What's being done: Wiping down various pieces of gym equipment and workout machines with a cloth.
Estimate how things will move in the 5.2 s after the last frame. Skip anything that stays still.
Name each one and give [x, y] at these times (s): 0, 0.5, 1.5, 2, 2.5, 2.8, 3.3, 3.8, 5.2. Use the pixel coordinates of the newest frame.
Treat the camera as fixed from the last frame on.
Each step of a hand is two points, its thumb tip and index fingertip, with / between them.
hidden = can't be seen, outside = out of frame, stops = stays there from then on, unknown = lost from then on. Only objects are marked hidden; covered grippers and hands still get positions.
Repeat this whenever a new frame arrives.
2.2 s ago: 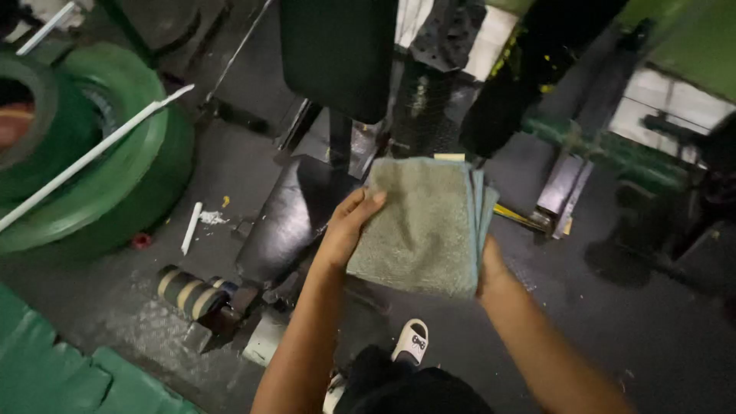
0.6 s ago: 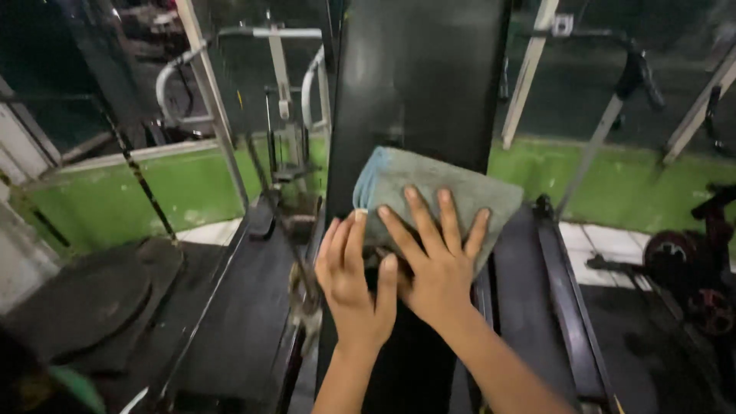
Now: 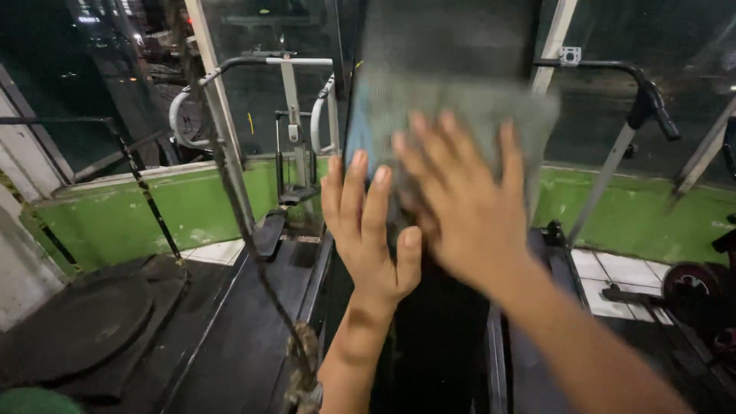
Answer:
grey-green cloth with blue edges: [451, 149] [443, 111] [433, 42] [439, 64] [447, 88] [449, 180] [433, 199] [437, 293] [403, 338]
left hand: [413, 227]/[382, 170] [426, 218]/[389, 160] [417, 161]/[370, 92] [427, 174]/[379, 90] [413, 177]/[385, 95] [420, 234]/[397, 175] [413, 258]/[406, 219] [436, 343]/[428, 308] [391, 370]/[377, 342]
right hand: [409, 193]/[398, 135] [404, 162]/[405, 85] [409, 84]/[405, 6] unknown

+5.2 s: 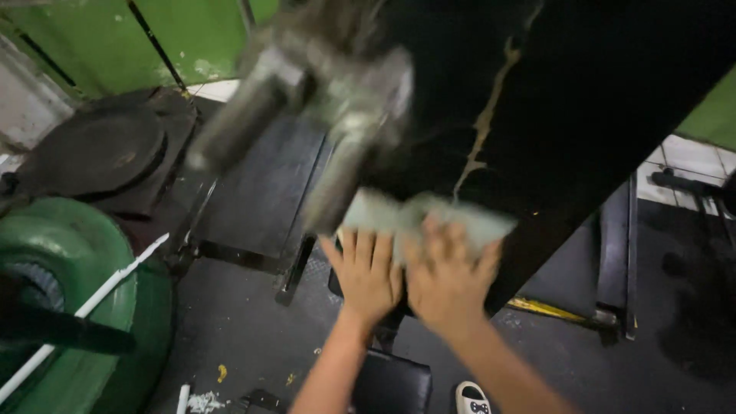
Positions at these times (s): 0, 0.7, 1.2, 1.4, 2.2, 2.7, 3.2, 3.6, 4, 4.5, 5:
grey-green cloth with blue edges: [423, 228] [433, 313] [434, 303] [396, 287] hidden hidden outside [476, 266] outside [436, 412] outside
left hand: [401, 259]/[389, 228] [411, 326]/[406, 305] [419, 320]/[407, 302] [397, 308]/[376, 288] unknown
right hand: [413, 265]/[409, 236] [442, 329]/[445, 328] [432, 325]/[431, 316] [399, 314]/[398, 298] unknown

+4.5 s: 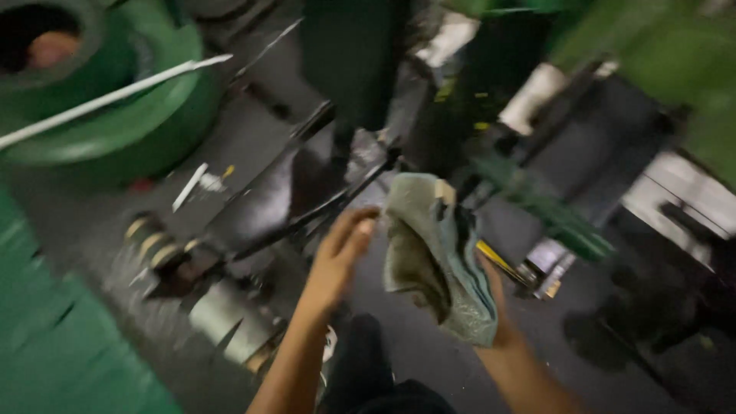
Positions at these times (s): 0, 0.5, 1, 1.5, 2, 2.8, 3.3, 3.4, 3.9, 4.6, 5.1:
grey-green cloth with blue edges: [437, 255] [391, 249] [342, 217] [303, 164] [283, 117] outside outside outside outside outside outside
left hand: [368, 226]/[372, 210] [342, 237]/[337, 215] [301, 205]/[293, 200] [270, 161]/[252, 146] [256, 86]/[265, 92] outside outside outside outside outside outside
right hand: [481, 253]/[452, 236] [452, 238]/[416, 227] [372, 225]/[364, 214] [329, 170]/[328, 180] [318, 113]/[315, 118] outside outside outside outside outside outside

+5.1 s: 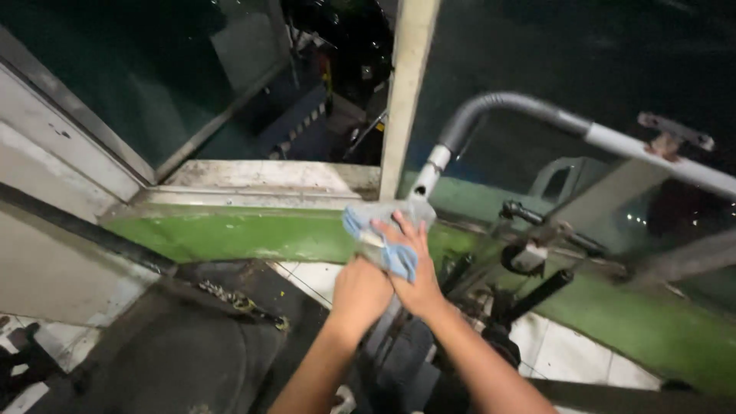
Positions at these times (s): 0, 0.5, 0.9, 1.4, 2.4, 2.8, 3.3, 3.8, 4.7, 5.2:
grey-green cloth with blue edges: [389, 233] [373, 165] [376, 227] [372, 162] [386, 277] [435, 283] [433, 371] [455, 326] [459, 305] [450, 253]
left hand: [388, 267]/[382, 259] [375, 238]/[354, 186] [361, 235]/[348, 174] [375, 226]/[347, 183] [375, 279]/[350, 251] [407, 287]/[409, 263] [392, 363]/[398, 351] [419, 341]/[421, 305] [443, 321]/[436, 284] [458, 287]/[426, 228]
right hand: [396, 253]/[388, 224] [375, 179]/[371, 156] [374, 247]/[362, 214] [387, 179]/[377, 154] [378, 310]/[364, 281] [413, 309]/[403, 271] outside/[389, 395] [449, 357]/[445, 324] [456, 330]/[462, 307] [443, 274]/[437, 240]

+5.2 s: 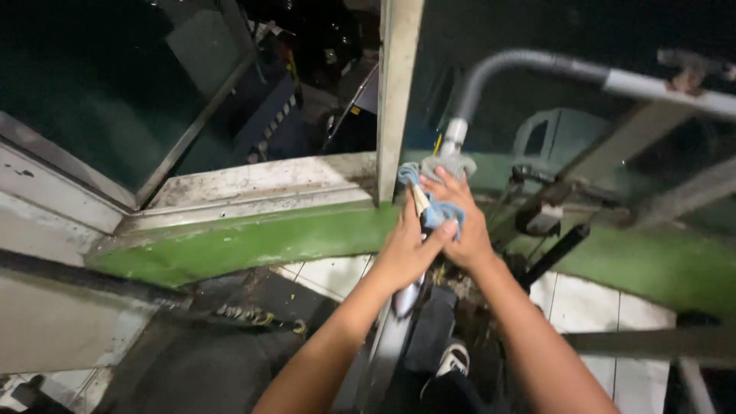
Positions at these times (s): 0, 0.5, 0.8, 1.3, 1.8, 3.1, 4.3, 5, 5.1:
grey-green cloth with blue edges: [437, 193] [426, 183] [390, 243] [394, 177] [394, 208] [403, 192] [395, 114] [506, 80] [519, 94]
left hand: [449, 223]/[411, 175] [436, 222]/[398, 171] [401, 280]/[362, 222] [397, 215]/[363, 174] [388, 228]/[361, 190] [408, 205]/[386, 160] [401, 112]/[382, 81] [506, 81]/[504, 51] [526, 75]/[521, 61]
right hand: [433, 214]/[423, 183] [422, 210]/[415, 175] [392, 274]/[380, 238] [394, 204]/[405, 160] [394, 227]/[385, 196] [412, 207]/[416, 175] [393, 140]/[384, 120] [503, 104]/[510, 76] [518, 114]/[525, 86]

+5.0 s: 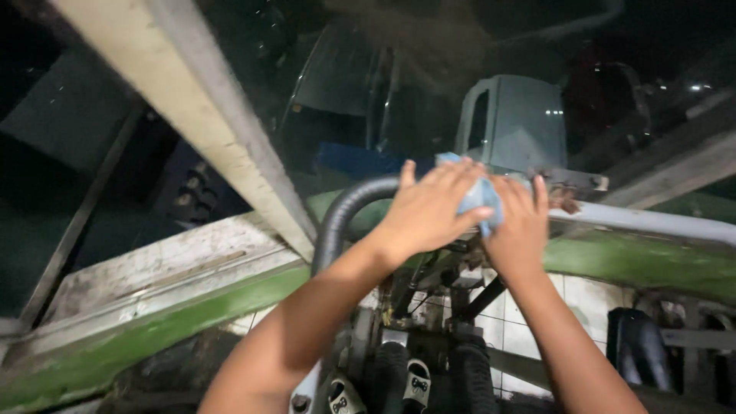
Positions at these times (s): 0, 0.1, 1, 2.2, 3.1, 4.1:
grey-green cloth with blue edges: [481, 193] [497, 204] [492, 195] [534, 236] [534, 204] [638, 216]
left hand: [483, 206]/[473, 163] [505, 193]/[493, 167] [462, 183]/[449, 161] [566, 256]/[539, 216] [557, 194]/[540, 153] [616, 255]/[628, 209]
right hand: [481, 212]/[483, 182] [499, 220]/[503, 191] [458, 219]/[467, 183] [533, 276]/[533, 248] [525, 198]/[540, 175] [612, 253]/[637, 217]

